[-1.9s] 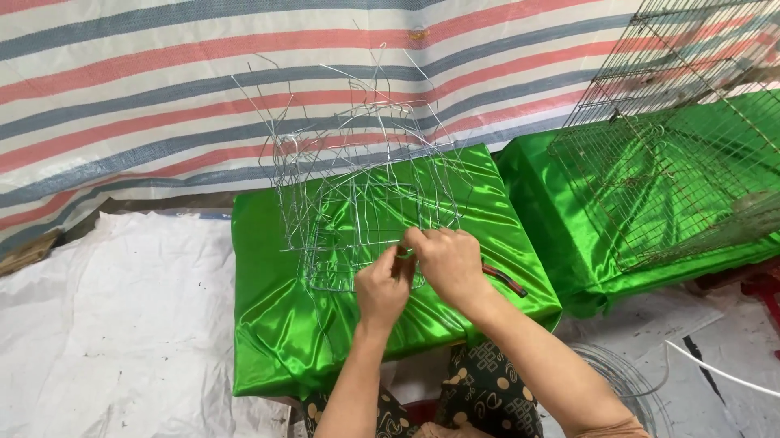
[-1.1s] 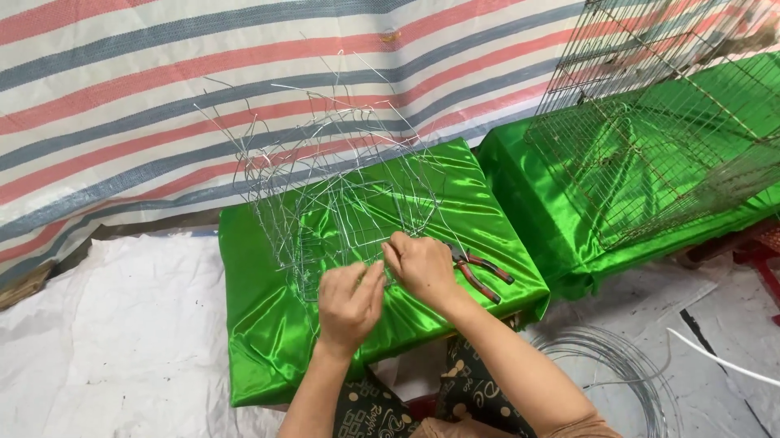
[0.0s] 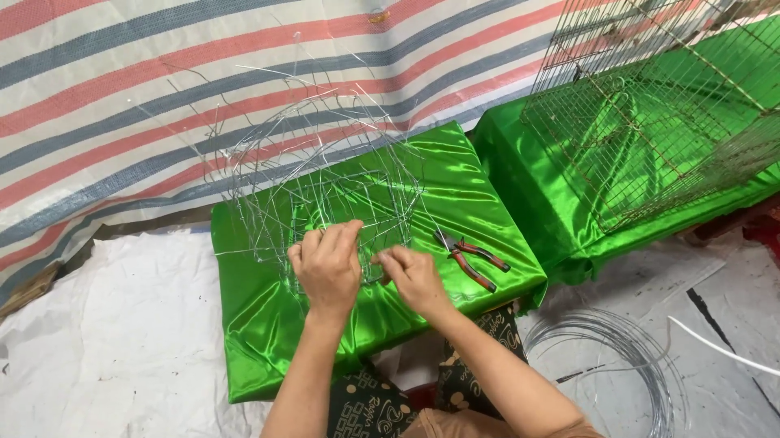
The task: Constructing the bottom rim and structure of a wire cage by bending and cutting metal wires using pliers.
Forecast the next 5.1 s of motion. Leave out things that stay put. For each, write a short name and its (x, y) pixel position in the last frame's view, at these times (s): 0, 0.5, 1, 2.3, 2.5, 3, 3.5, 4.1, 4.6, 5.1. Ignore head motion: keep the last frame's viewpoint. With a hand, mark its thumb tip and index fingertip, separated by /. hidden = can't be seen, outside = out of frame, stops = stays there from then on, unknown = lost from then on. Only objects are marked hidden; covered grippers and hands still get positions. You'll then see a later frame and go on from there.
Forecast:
left hand: (354, 230)/(360, 225) (354, 236)/(364, 224) (354, 233)/(362, 222) (358, 260)/(364, 244) (365, 259)/(369, 245) (371, 250)/(364, 247) (372, 251)/(371, 245) (372, 251)/(370, 247) (375, 249)/(373, 255) (380, 249)/(374, 241)
right hand: (380, 256)/(373, 263) (370, 312)/(376, 308) (389, 296)/(389, 301) (401, 286)/(404, 294) (404, 282)/(408, 293) (380, 236)/(384, 250) (372, 250)/(376, 257) (376, 231)/(382, 240) (367, 245)/(375, 243) (372, 238)/(384, 238)

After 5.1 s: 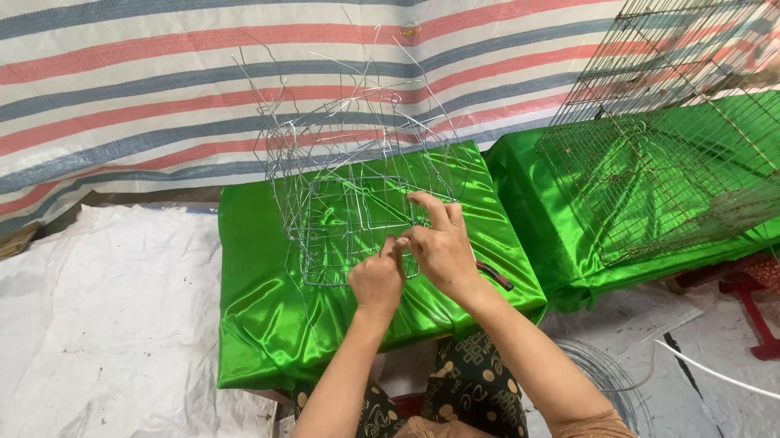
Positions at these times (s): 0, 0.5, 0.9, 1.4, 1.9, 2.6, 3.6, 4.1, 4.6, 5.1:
unfinished silver wire cage: (360, 191) (363, 192) (361, 191) (365, 192) (366, 189) (372, 192) (376, 189) (368, 191) stops
left hand: (399, 250)/(392, 242) (401, 253)/(401, 267) (400, 241)/(403, 259) (409, 241)/(407, 260) (411, 245)/(406, 257) (430, 263)/(434, 259) (410, 260)/(407, 228) (404, 247)/(392, 224) (402, 245)/(388, 235) (403, 247)/(387, 241)
right hand: (398, 237)/(409, 238) (403, 235)/(414, 237) (400, 239)/(416, 239) (407, 237)/(420, 239) (407, 237)/(405, 230) (412, 220)/(411, 210) (411, 223)/(404, 228) (420, 223)/(401, 212) (408, 211)/(397, 200) (400, 214)/(395, 212)

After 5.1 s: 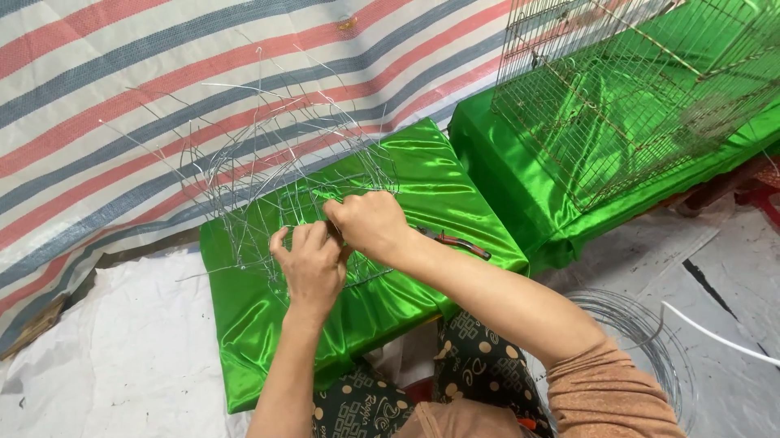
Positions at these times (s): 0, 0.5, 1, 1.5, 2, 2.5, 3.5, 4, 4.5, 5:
left hand: (355, 243)/(339, 241) (354, 241)/(337, 244) (356, 242)/(339, 239) (351, 237)/(332, 223) (349, 242)/(329, 221) (349, 237)/(330, 212) (342, 233)/(335, 211) (340, 232)/(331, 209) (344, 237)/(328, 212) (345, 236)/(330, 209)
right hand: (342, 212)/(337, 212) (335, 204)/(332, 208) (335, 212)/(338, 214) (363, 254)/(354, 251) (359, 263)/(362, 236) (343, 264)/(344, 243) (359, 261)/(354, 250) (347, 253)/(337, 246) (338, 248)/(346, 263) (353, 263)/(346, 258)

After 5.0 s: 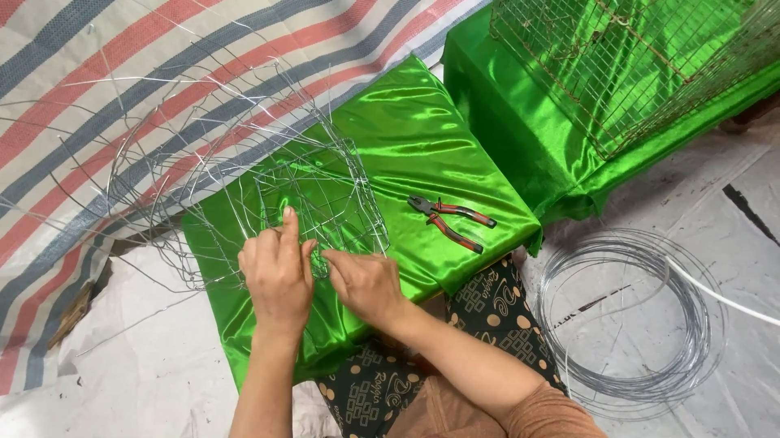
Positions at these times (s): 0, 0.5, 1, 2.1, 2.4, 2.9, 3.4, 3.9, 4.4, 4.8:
unfinished silver wire cage: (256, 192) (259, 193) (243, 196) (214, 206) (236, 202) (240, 196) (220, 197) (236, 193) (240, 191) (228, 195)
left hand: (315, 239)/(292, 209) (314, 236)/(302, 221) (315, 244)/(305, 231) (305, 245)/(305, 232) (304, 242)/(302, 238) (304, 240)/(306, 234) (290, 234)/(287, 236) (298, 238)/(299, 235) (296, 236)/(302, 230) (298, 231)/(306, 234)
right hand: (331, 264)/(324, 258) (338, 365)/(315, 288) (327, 326)/(330, 320) (201, 280)/(160, 222) (294, 253)/(293, 250) (280, 225)/(288, 228) (267, 246)/(272, 245) (278, 240)/(298, 234) (284, 235)/(283, 228) (257, 206)/(261, 213)

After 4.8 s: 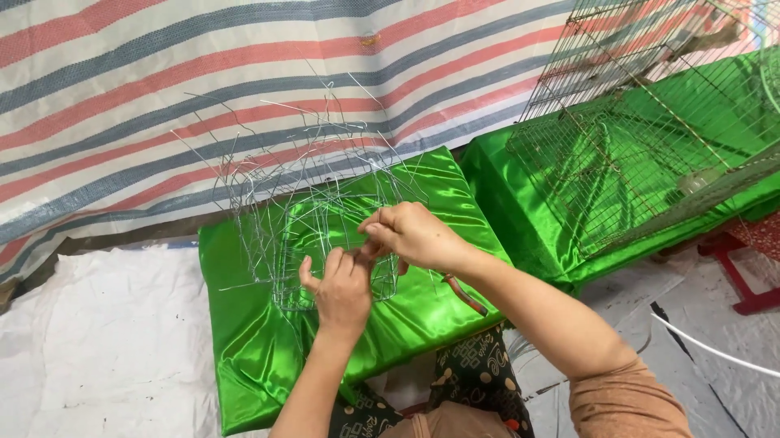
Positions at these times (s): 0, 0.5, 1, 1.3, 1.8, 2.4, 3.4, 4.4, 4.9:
unfinished silver wire cage: (325, 217) (325, 217) (326, 219) (329, 216) (317, 214) (320, 213) (320, 215) (310, 212) (309, 209)
left hand: (364, 260)/(365, 264) (362, 251)/(364, 254) (380, 253)/(375, 256) (380, 251)/(372, 258) (366, 254)/(359, 255) (363, 252)/(356, 242) (356, 253)/(338, 214) (351, 232)/(353, 242) (346, 224)/(340, 224)
right hand: (367, 230)/(360, 237) (361, 226)/(356, 228) (373, 201)/(372, 207) (368, 175)/(373, 184) (393, 222)/(375, 213) (372, 246)/(357, 246) (378, 276)/(366, 256) (354, 242)/(348, 259) (343, 247)/(334, 269)

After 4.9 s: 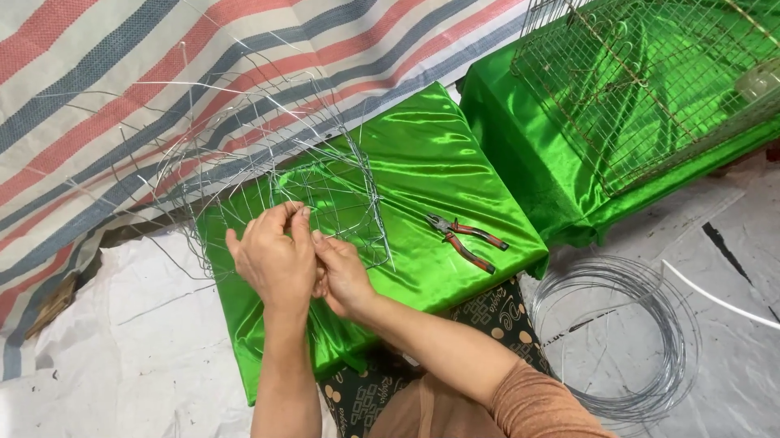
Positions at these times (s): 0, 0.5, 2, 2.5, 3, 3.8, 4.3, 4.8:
unfinished silver wire cage: (280, 189) (278, 189) (299, 203) (302, 207) (301, 206) (288, 199) stops
left hand: (305, 209)/(300, 209) (307, 200)/(303, 201) (327, 326)/(311, 316) (346, 281)/(307, 275) (346, 270)/(303, 269) (334, 259)/(294, 252) (344, 260)/(280, 247) (342, 259)/(276, 247)
right hand: (314, 231)/(309, 255) (318, 227)/(309, 252) (384, 284)/(378, 276) (387, 286)/(380, 280) (386, 290)/(378, 286) (374, 261)/(371, 259) (366, 259)/(371, 260) (373, 252)/(375, 240)

